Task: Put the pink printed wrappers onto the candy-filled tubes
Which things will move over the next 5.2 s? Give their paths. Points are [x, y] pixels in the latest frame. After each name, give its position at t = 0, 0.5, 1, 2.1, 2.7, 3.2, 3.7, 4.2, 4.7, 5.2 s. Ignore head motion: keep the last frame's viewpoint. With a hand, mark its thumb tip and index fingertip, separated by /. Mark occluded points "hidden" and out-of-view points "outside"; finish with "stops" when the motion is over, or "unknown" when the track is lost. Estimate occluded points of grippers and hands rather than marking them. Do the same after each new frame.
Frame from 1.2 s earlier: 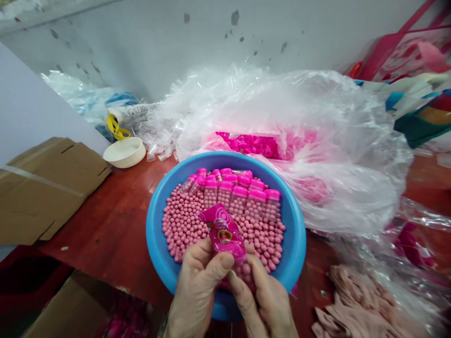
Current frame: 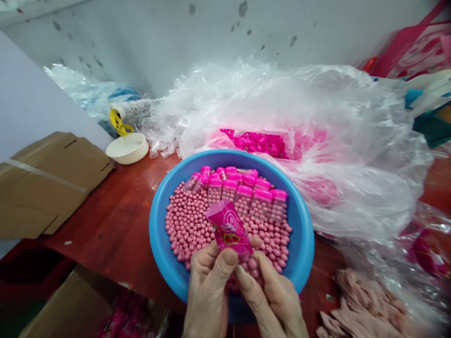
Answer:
pink printed wrapper: [230, 230] [224, 224] [228, 218] [217, 222] [211, 230] [218, 227] [213, 224] stops
clear candy-filled tube with pink cap: [244, 261] [239, 254] [238, 249] [233, 250] [229, 258] [234, 255] [226, 252] [226, 253] [228, 256] [230, 254]
left hand: [232, 244]/[241, 240] [223, 238]/[229, 241] [224, 234]/[223, 232] [216, 232]/[223, 240] [218, 240]/[231, 242] [229, 239]/[246, 235] [215, 236]/[211, 235] [204, 232]/[209, 231] [213, 235]/[218, 231] [217, 237]/[215, 231]
right hand: [250, 269]/[227, 250] [240, 268]/[234, 241] [236, 260]/[246, 223] [231, 258]/[225, 256] [230, 267]/[221, 250] [235, 255]/[221, 237] [229, 254]/[223, 275] [225, 258]/[219, 262] [227, 261]/[221, 265] [233, 266]/[234, 233]

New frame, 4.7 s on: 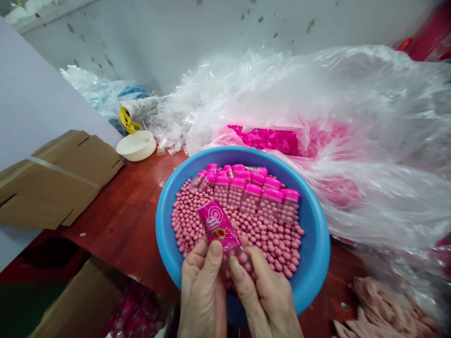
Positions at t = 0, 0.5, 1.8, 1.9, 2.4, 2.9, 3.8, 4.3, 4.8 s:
pink printed wrapper: [219, 227] [220, 225] [213, 234] [213, 232] [220, 228] [212, 226] [221, 225] [210, 234] [206, 239]
clear candy-filled tube with pink cap: [235, 257] [237, 256] [238, 259] [237, 258] [240, 258] [239, 257] [237, 256] [229, 265] [228, 265]
left hand: [219, 235]/[224, 231] [223, 237]/[221, 230] [206, 242]/[208, 232] [223, 243]/[222, 234] [230, 242]/[231, 233] [228, 239]/[227, 227] [229, 246]/[234, 250] [203, 224]/[197, 211] [196, 218]/[199, 236]
right hand: [233, 262]/[227, 266] [239, 268]/[241, 234] [241, 259]/[236, 243] [238, 261]/[232, 244] [237, 265]/[238, 232] unknown

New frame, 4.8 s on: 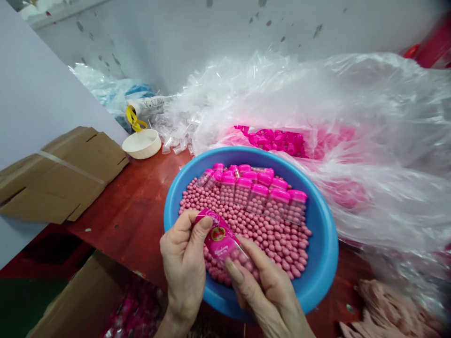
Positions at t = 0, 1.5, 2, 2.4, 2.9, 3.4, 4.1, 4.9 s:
pink printed wrapper: [218, 236] [240, 230] [221, 216] [221, 218] [212, 214] [224, 224] [228, 239] [214, 240]
clear candy-filled tube with pink cap: [238, 262] hidden [243, 263] [247, 256] [252, 248] [251, 243] [256, 241] [250, 245]
left hand: [208, 215]/[211, 233] [233, 218]/[234, 220] [211, 194]/[210, 196] [205, 198]/[206, 200] [197, 199]/[196, 199] [205, 211]/[204, 210] [214, 220]/[217, 244] [199, 213]/[201, 220]

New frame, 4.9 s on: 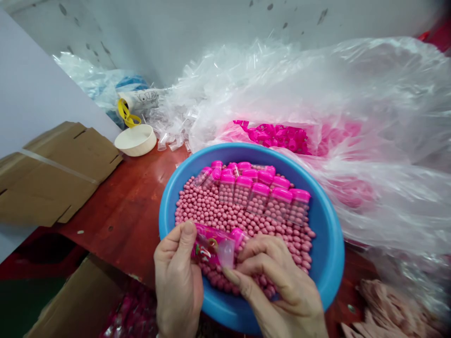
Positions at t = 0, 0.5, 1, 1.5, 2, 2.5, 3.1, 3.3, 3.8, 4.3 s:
pink printed wrapper: [213, 247] [211, 234] [213, 236] [217, 241] [218, 238] [221, 234] [225, 230] [227, 227] [232, 221] [245, 232]
clear candy-filled tube with pink cap: [252, 252] [252, 248] [252, 249] [255, 261] [254, 260] [257, 255] [251, 260] [252, 259] [253, 258] [266, 266]
left hand: [196, 218]/[199, 225] [196, 219]/[197, 224] [196, 218]/[197, 224] [200, 220]/[202, 226] [205, 223]/[197, 217] [235, 234]/[219, 214] [240, 233]/[215, 205] [236, 231]/[231, 221] [237, 221]/[263, 224] [265, 245]/[272, 233]
right hand: [237, 266]/[244, 281] [253, 250]/[252, 252] [242, 259]/[241, 255] [256, 277]/[253, 246] [253, 276]/[246, 243] [256, 274]/[252, 240] [247, 273]/[248, 241] [247, 268]/[245, 236] [252, 275]/[245, 241] [261, 282]/[257, 243]

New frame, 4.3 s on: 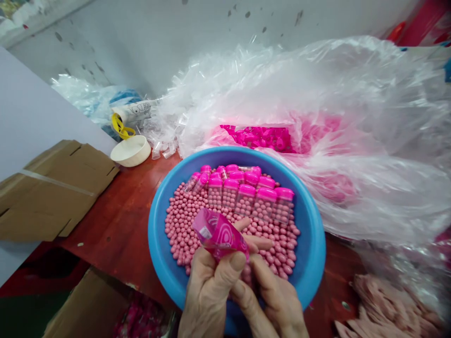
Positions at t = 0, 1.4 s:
pink printed wrapper: [221, 235] [231, 222]
right hand: [237, 282]/[238, 244] [241, 271]/[232, 248]

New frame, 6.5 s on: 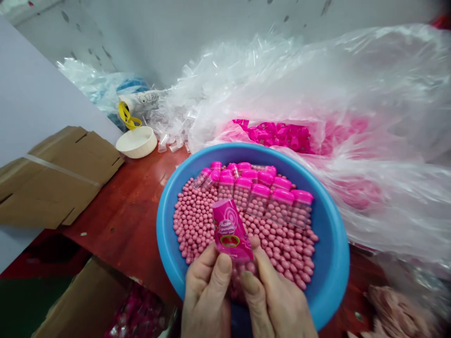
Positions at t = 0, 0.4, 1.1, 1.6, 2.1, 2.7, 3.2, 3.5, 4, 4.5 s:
pink printed wrapper: [232, 231] [231, 231] [288, 252] [294, 255] [302, 266] [256, 233] [246, 229] [247, 229] [244, 228] [234, 220]
clear candy-filled tube with pink cap: [241, 264] [233, 271] [255, 278] [257, 279] [285, 321] [252, 278] [247, 275] [249, 276] [246, 271] [240, 260]
left hand: [229, 249]/[224, 244] [217, 253]/[211, 245] [271, 288]/[265, 272] [263, 282]/[267, 271] [281, 319]/[274, 256] [269, 277]/[239, 238] [259, 272]/[231, 235] [264, 274]/[235, 241] [260, 271]/[231, 234] [249, 257]/[222, 223]
right hand: [251, 270]/[240, 246] [233, 257]/[233, 243] [264, 256]/[263, 251] [266, 272]/[262, 259] [304, 292]/[271, 259] [278, 273]/[282, 269] [274, 260]/[267, 268] [264, 249]/[269, 263] [268, 247]/[267, 272] [261, 255]/[257, 274]

